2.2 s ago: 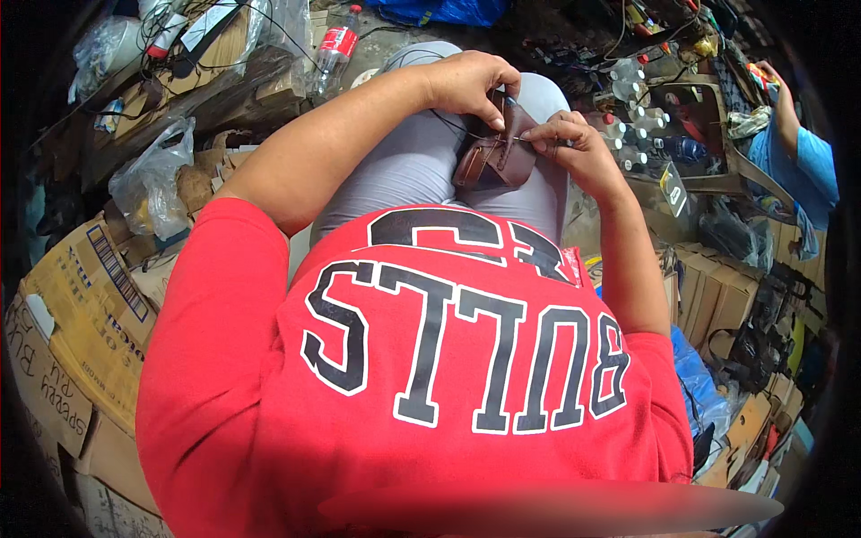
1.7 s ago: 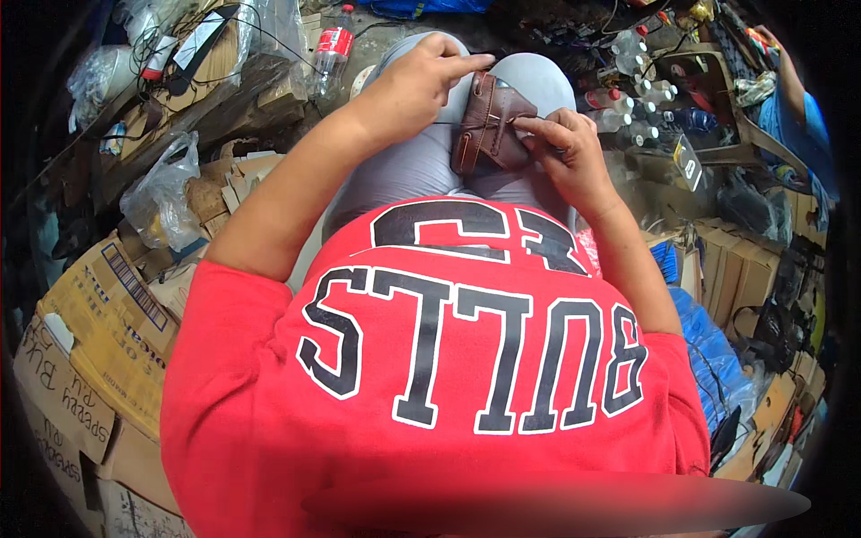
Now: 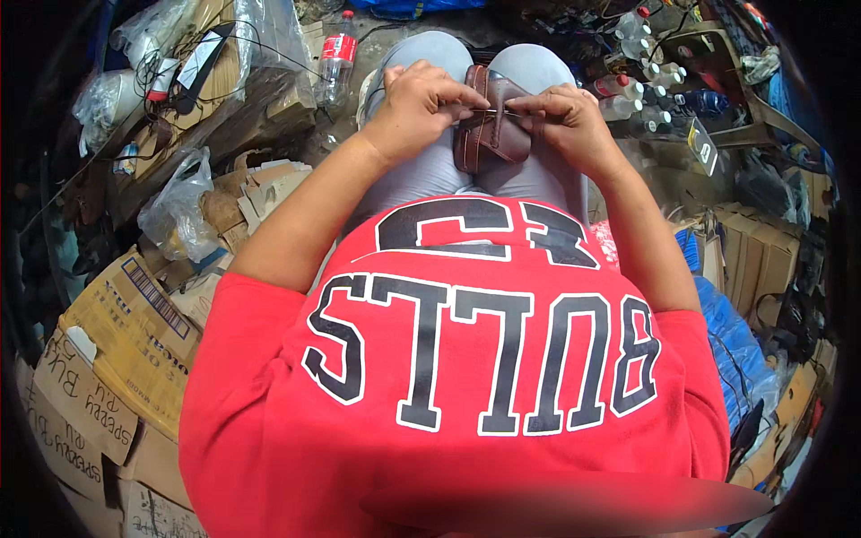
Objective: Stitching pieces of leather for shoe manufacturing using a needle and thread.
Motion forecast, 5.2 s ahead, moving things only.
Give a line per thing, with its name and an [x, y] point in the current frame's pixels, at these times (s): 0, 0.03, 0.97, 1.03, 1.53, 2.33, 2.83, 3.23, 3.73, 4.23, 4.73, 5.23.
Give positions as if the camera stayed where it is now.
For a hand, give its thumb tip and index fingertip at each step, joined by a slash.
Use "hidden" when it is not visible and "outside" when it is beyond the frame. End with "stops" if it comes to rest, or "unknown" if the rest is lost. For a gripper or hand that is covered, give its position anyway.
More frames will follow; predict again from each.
steel sewing needle: [503, 110] [503, 110] [502, 109] hidden hidden hidden hidden hidden hidden [483, 101] [491, 109] [493, 106]
steel sewing needle: [483, 112] [483, 112] [518, 109] hidden hidden hidden [530, 107] [523, 104] [510, 108] stops
dark stitching thread: [492, 113] [492, 113] [503, 112] [502, 112] [495, 111] [499, 109] [444, 104] [444, 105] [446, 108] [496, 104] [498, 107] [504, 106]
left hand: [464, 114]/[480, 107] [466, 115]/[481, 107] [475, 109]/[484, 102] [470, 108]/[480, 104] [312, 99]/[316, 93] [375, 52]/[382, 36] [488, 91]/[498, 61] [488, 93]/[502, 62] [491, 87]/[505, 58] [459, 97]/[473, 91] [476, 105]/[485, 103] [460, 107]/[481, 102]
right hand: [526, 126]/[513, 109] [523, 125]/[512, 108] [538, 109]/[534, 106] [534, 110]/[528, 106] [621, 104]/[622, 109] [616, 117]/[608, 99] [546, 113]/[541, 103] [539, 107]/[532, 100] [522, 112]/[522, 101] [558, 116]/[523, 101] [554, 115]/[522, 102] [551, 118]/[520, 104]

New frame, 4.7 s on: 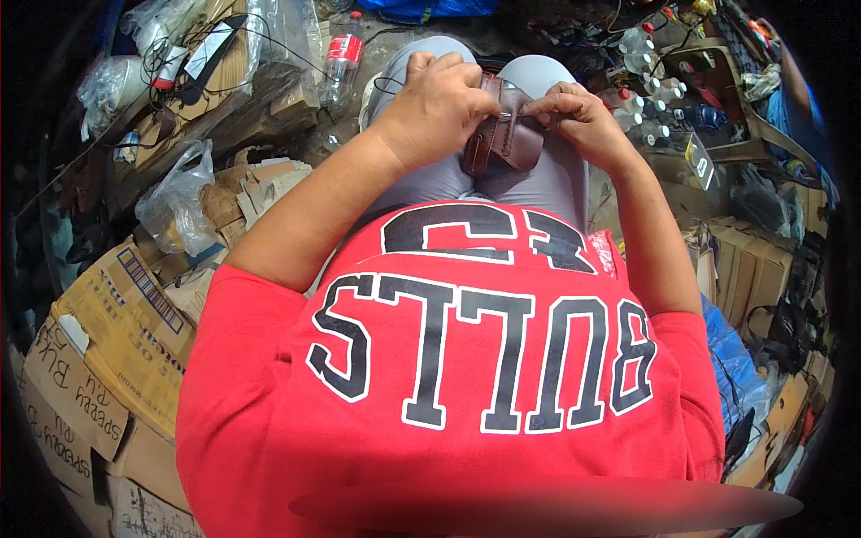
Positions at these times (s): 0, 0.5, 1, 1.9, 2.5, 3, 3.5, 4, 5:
brown leather shoe upper: [504, 132] [502, 129] [502, 131] [499, 130] [506, 140] [497, 124] [497, 124] [496, 137] [501, 156]
steel sewing needle: [498, 117] [500, 114] [503, 115] [500, 110] hidden hidden hidden [528, 102] [529, 141]
steel sewing needle: [517, 114] [520, 114] [519, 113] [515, 111] hidden hidden [272, 98] hidden hidden
dark stitching thread: [504, 116] [509, 115] [509, 114] [397, 80] [408, 99] [497, 113] [495, 108] [429, 102] [447, 127]
left hand: [483, 112]/[492, 110] [467, 113]/[488, 110] [479, 117]/[497, 109] [492, 111]/[493, 104] [483, 111]/[495, 106] [344, 95]/[343, 97] [254, 48]/[260, 55] [482, 108]/[509, 83] [498, 126]/[511, 96]
right hand: [557, 125]/[527, 111] [554, 129]/[525, 113] [547, 127]/[528, 111] [518, 114]/[521, 108] [538, 117]/[531, 110] [631, 110]/[629, 110] [703, 124]/[696, 119] [537, 121]/[521, 96] [542, 150]/[543, 143]

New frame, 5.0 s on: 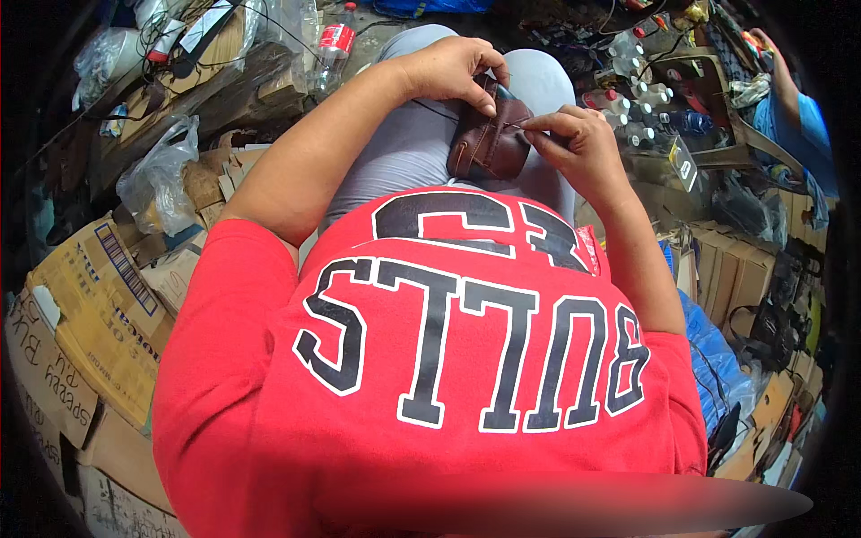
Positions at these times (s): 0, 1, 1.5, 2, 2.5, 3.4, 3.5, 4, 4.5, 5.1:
brown leather shoe upper: [491, 137] [486, 134] [488, 137] [488, 139] [483, 136] [483, 142] [486, 139] [488, 140] [472, 132] [486, 135]
steel sewing needle: [518, 126] [497, 125] [500, 127] [499, 126] [497, 126] [492, 121] [489, 121] [473, 121] [453, 122] [401, 77]
dark stitching thread: [437, 110] [473, 120] [492, 125] [492, 125] [488, 125] [384, 108] [387, 103] [456, 118] [525, 141] [487, 119]
left hand: [487, 113]/[501, 85] [465, 89]/[496, 71] [454, 115]/[470, 111] [457, 116]/[471, 119] [442, 123]/[463, 118] [473, 125]/[476, 115] [475, 116]/[477, 108] [457, 115]/[473, 111] [420, 117]/[432, 115] [457, 115]/[466, 111]
right hand: [531, 136]/[532, 130] [518, 142]/[515, 128] [530, 136]/[516, 127] [538, 138]/[512, 127] [539, 141]/[507, 126] [496, 128]/[503, 120] [499, 124]/[506, 119] [521, 126]/[516, 120] [624, 127]/[621, 119] [522, 130]/[513, 119]

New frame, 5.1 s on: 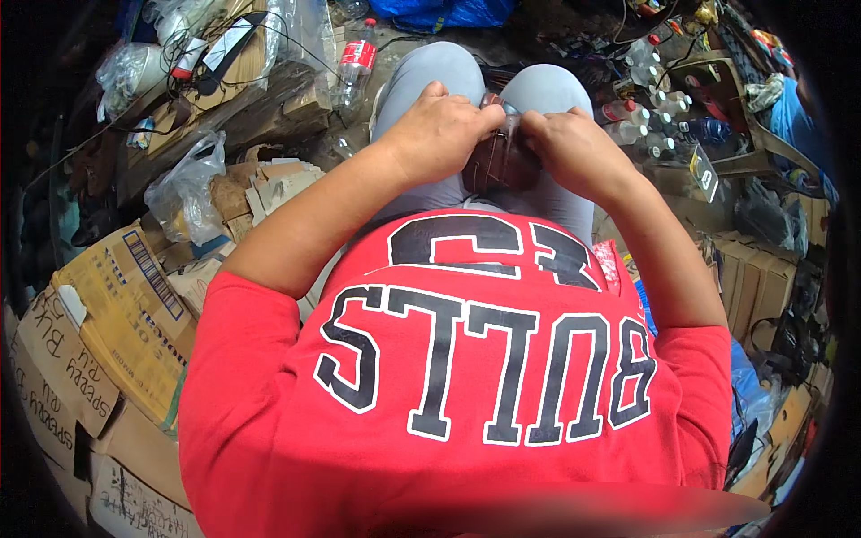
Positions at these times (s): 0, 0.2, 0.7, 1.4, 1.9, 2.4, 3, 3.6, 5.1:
steel sewing needle: [417, 98] [397, 83] [343, 49] hidden hidden hidden [482, 121] [499, 136] [493, 131]
steel sewing needle: hidden hidden [618, 88] [541, 136] [529, 132] [522, 141] stops
dark stitching thread: [504, 136] [505, 134] [506, 127] [452, 114] [437, 114] [467, 123] [505, 136] stops
left hand: [475, 133]/[483, 128] [450, 132]/[459, 131] [300, 41]/[320, 48] [488, 106]/[505, 85] [496, 118]/[515, 98] [504, 134]/[515, 112] [466, 120]/[482, 109] [480, 132]/[488, 129] [483, 129]/[480, 120]
right hand: [539, 146]/[530, 136] [552, 148]/[539, 139] [647, 84]/[630, 81] [568, 147]/[562, 137] [548, 138]/[541, 129] [541, 150]/[536, 139] [559, 153]/[531, 138] [558, 149]/[529, 137] [533, 140]/[540, 135]

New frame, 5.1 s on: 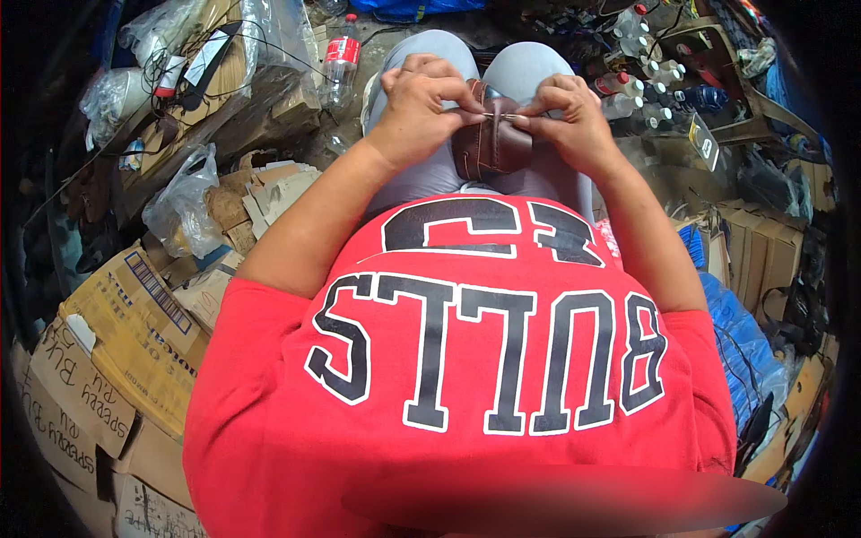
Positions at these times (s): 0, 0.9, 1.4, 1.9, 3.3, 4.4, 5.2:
steel sewing needle: [482, 114] [597, 83] [561, 98] [525, 114] [513, 111] stops
steel sewing needle: [510, 117] hidden hidden hidden hidden [489, 116] [489, 109]
dark stitching thread: [495, 116] [498, 109] [497, 103] [438, 103] [447, 109] hidden [498, 111]
left hand: [472, 113]/[467, 105] [334, 63]/[337, 63] [263, 59]/[263, 78] [484, 95]/[499, 75] [488, 106]/[501, 84] [468, 112]/[486, 107] [456, 111]/[480, 102]
right hand: [524, 120]/[531, 115] [625, 81]/[619, 81] [686, 105]/[684, 113] [549, 124]/[539, 113] [521, 118]/[520, 110] [548, 123]/[518, 113] [534, 125]/[518, 107]

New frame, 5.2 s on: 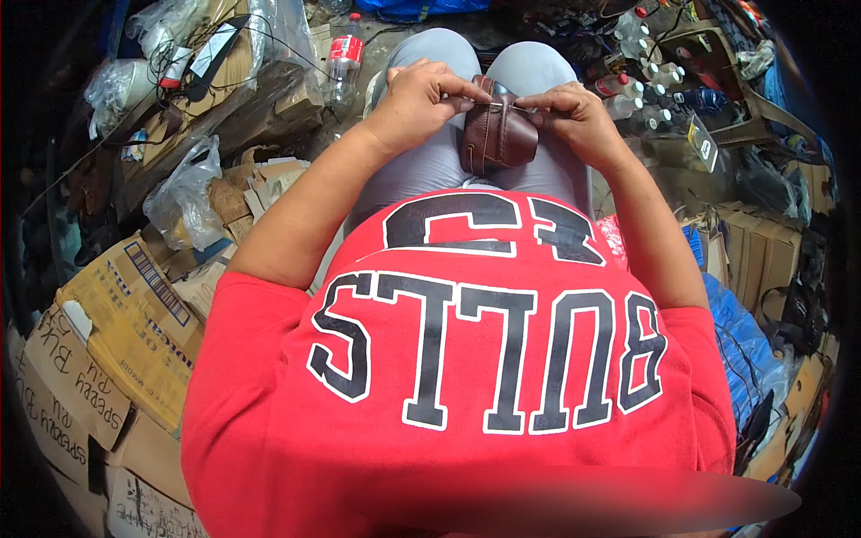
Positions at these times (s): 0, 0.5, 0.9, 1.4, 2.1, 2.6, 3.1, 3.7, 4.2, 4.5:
steel sewing needle: [514, 108] [510, 108] [515, 107] [520, 105] [515, 105] [517, 110] [509, 108] [523, 107] [438, 94] [388, 91]
steel sewing needle: [492, 105] [491, 103] [490, 104] [483, 103] [485, 102] [486, 104] [488, 105] [482, 102] [559, 114] [594, 123]
dark stitching thread: [502, 108] [397, 113] [444, 108] [503, 105] [527, 76] [545, 75] [540, 72] [538, 73] [525, 73] [503, 104]
left hand: [460, 107]/[484, 98] [483, 109]/[485, 97] [481, 111]/[488, 97] [465, 107]/[476, 95] [462, 104]/[475, 92] [463, 108]/[454, 99] [477, 106]/[465, 101] [465, 105]/[461, 97] [464, 102]/[481, 101] [370, 97]/[378, 93]
right hand: [536, 122]/[521, 103] [517, 115]/[516, 101] [521, 112]/[519, 104] [540, 106]/[536, 95] [540, 59]/[538, 48] [526, 116]/[531, 113] [512, 116]/[521, 116] [536, 115]/[548, 115] [531, 116]/[523, 111] [605, 131]/[599, 127]

